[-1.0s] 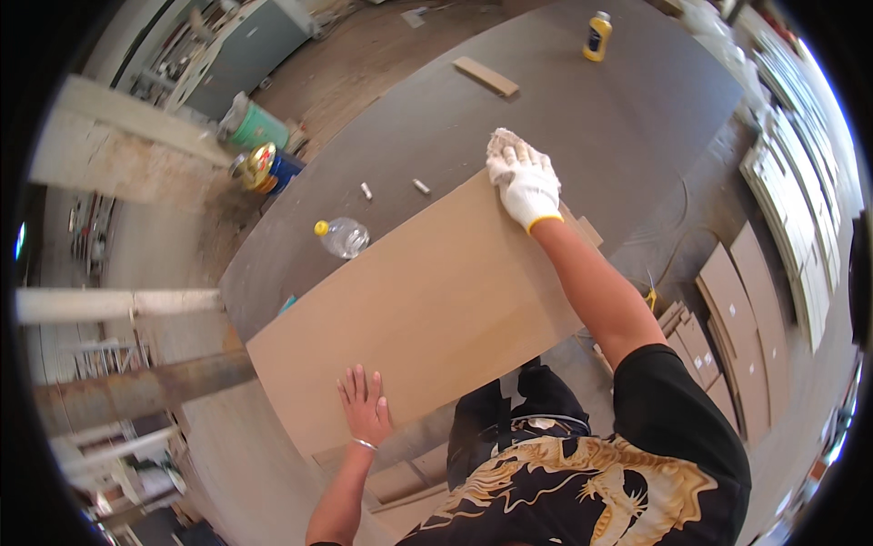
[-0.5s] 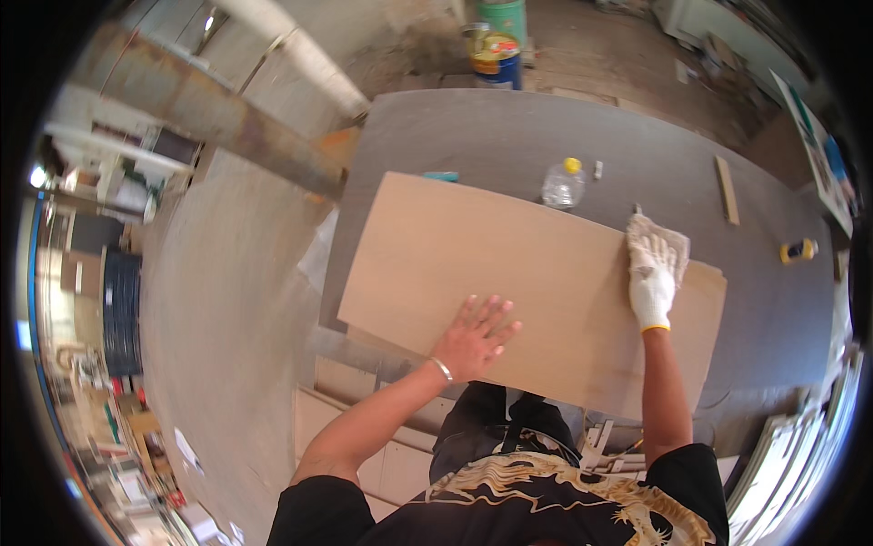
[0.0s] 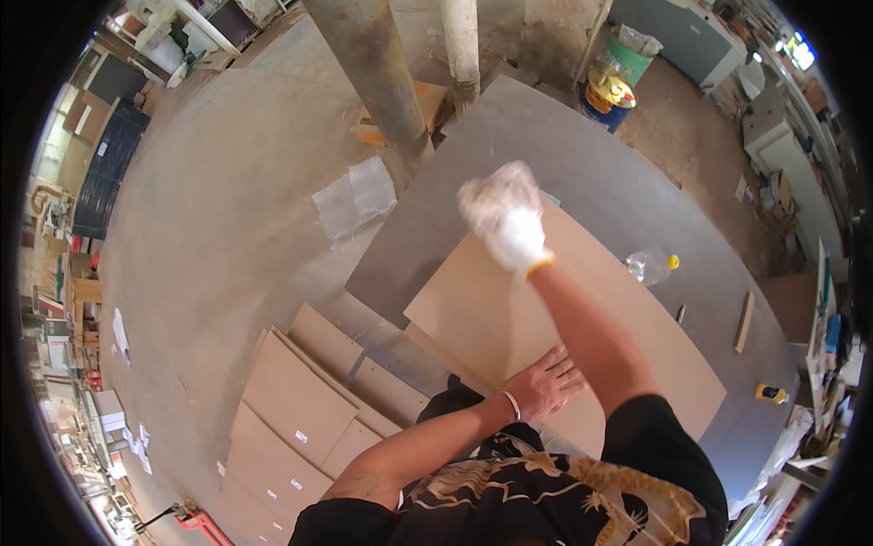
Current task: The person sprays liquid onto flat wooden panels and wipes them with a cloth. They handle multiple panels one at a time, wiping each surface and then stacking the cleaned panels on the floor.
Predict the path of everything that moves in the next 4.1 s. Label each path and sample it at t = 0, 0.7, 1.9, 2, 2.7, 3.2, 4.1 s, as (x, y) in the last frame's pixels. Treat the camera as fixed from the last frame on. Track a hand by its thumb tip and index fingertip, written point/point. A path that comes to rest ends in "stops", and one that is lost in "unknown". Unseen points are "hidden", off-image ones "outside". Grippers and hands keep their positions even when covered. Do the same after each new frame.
off-white wiping cloth: (496, 195) (456, 259) (475, 356) (489, 367) (475, 352) (676, 463) (491, 381)
light brown wooden panel: (566, 321) (578, 312) (590, 330) (591, 329) (596, 327) (591, 357) (564, 334)
left hand: (562, 404)/(580, 383) (570, 404)/(588, 378) (408, 288)/(406, 251) (408, 288)/(405, 251) (402, 277)/(400, 241) (410, 294)/(409, 255) (392, 293)/(405, 280)
right hand: (487, 223)/(485, 214) (447, 301)/(436, 293) (454, 392)/(458, 364) (468, 398)/(472, 374) (446, 380)/(458, 350) (660, 471)/(673, 457) (461, 411)/(470, 377)

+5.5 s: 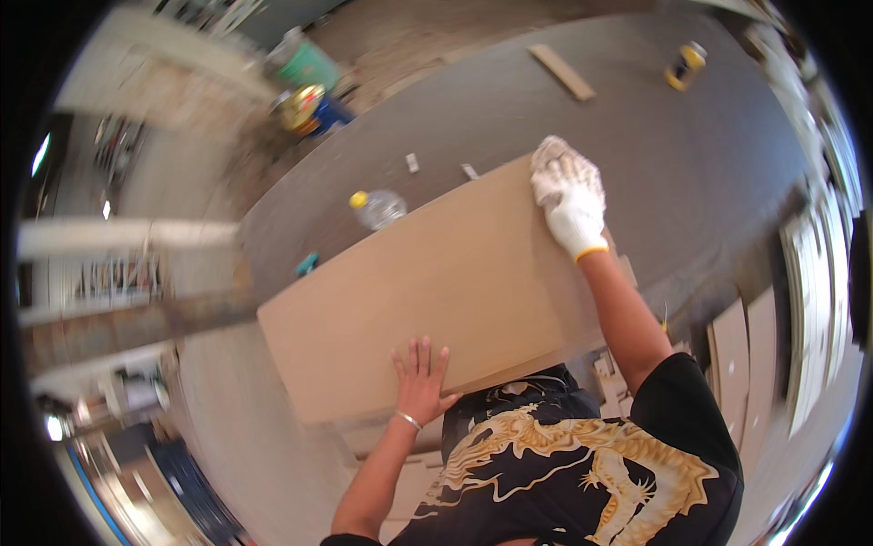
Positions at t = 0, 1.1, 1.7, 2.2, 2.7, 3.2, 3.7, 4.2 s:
off-white wiping cloth: (562, 168) (295, 360) (602, 249) (662, 276) (462, 194) (377, 300) (376, 348) (368, 367)
light brown wooden panel: (436, 293) (386, 314) (418, 315) (432, 353) (382, 480) (436, 540) (431, 509) (422, 490)
left hand: (459, 397)/(444, 348) (481, 376)/(438, 339) (496, 373)/(467, 350) (460, 406)/(448, 382) (410, 517)/(396, 526) outside (450, 519)/(457, 522) (441, 509)/(447, 509)
right hand: (553, 193)/(552, 161) (308, 367)/(294, 369) (597, 271)/(581, 252) (660, 282)/(656, 249) (504, 178)/(469, 165) (380, 296)/(391, 305) (376, 365)/(365, 341) (363, 376)/(355, 356)

